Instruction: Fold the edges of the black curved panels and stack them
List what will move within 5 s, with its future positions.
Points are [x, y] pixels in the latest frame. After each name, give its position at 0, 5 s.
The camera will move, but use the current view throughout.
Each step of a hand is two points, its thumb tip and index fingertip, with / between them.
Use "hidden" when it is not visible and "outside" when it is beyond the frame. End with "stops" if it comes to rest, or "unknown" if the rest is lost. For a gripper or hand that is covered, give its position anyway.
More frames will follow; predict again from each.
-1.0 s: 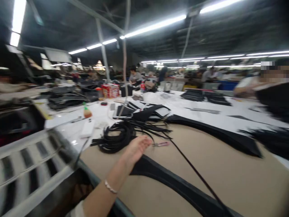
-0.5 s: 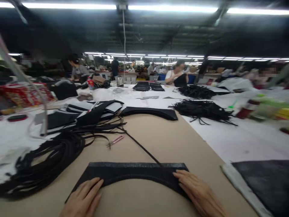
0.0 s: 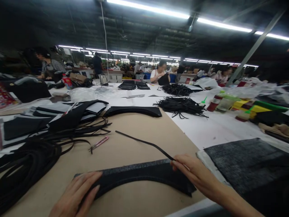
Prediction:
right hand: [173, 162]/[174, 172] [176, 157]/[179, 164]

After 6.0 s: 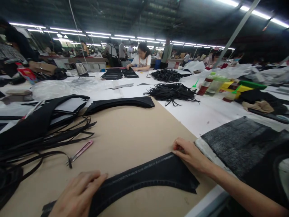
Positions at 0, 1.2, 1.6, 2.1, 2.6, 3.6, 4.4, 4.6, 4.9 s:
black curved panel: [131, 179] [125, 183] [139, 177] [126, 182] [125, 182] [130, 179] [129, 180] [129, 180] [131, 179]
left hand: [96, 189]/[115, 176] [135, 183]/[143, 169] [136, 184]/[142, 169] [93, 207]/[112, 186] outside/[34, 213] [47, 206]/[54, 207] outside/[57, 208] outside/[54, 208] outside/[73, 196]
right hand: [175, 151]/[176, 152] [175, 163]/[160, 160] [168, 167]/[150, 162] [157, 173]/[140, 171] [156, 172]/[138, 170] [77, 194]/[74, 196] [78, 203]/[77, 207] [77, 206]/[75, 208] [76, 203]/[77, 203]

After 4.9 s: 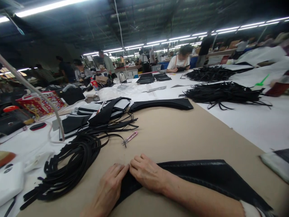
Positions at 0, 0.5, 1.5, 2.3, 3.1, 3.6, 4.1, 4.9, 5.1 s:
black curved panel: [174, 170] [165, 171] [161, 171] [162, 172] [170, 171] [170, 171] [171, 172] [175, 173] [175, 174]
left hand: [120, 174]/[130, 166] [121, 176]/[134, 168] [136, 171]/[148, 165] [145, 174]/[158, 165] [154, 175]/[169, 165] [165, 174]/[176, 167] [165, 171]/[180, 164] [184, 171]/[194, 164] [184, 170]/[196, 165]
right hand: [133, 172]/[133, 172] [143, 171]/[145, 172] [159, 170]/[161, 172] [170, 171]/[172, 172] [187, 169]/[189, 171] [188, 171]/[189, 172] [199, 169]/[202, 171] [205, 169]/[205, 170] [211, 169]/[213, 171]

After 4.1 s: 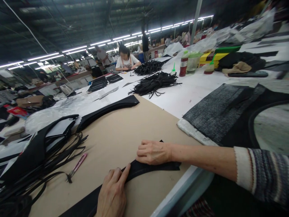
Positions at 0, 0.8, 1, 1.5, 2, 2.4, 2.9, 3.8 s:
black curved panel: [118, 180] [121, 179] [121, 180] [122, 177] [126, 175] [128, 173] [122, 177] [116, 181]
left hand: [116, 181]/[129, 164] [131, 170]/[139, 156] [131, 169]/[141, 156] [134, 167]/[143, 158] [137, 162]/[148, 150] [140, 162]/[152, 148] [142, 164]/[149, 151] outside/[97, 193]
right hand: [140, 160]/[144, 160] [145, 158]/[146, 157] [149, 154]/[152, 154] [152, 153]/[152, 154] [159, 148]/[157, 149] [165, 146]/[160, 146] [165, 150]/[155, 149] [155, 155]/[139, 158]

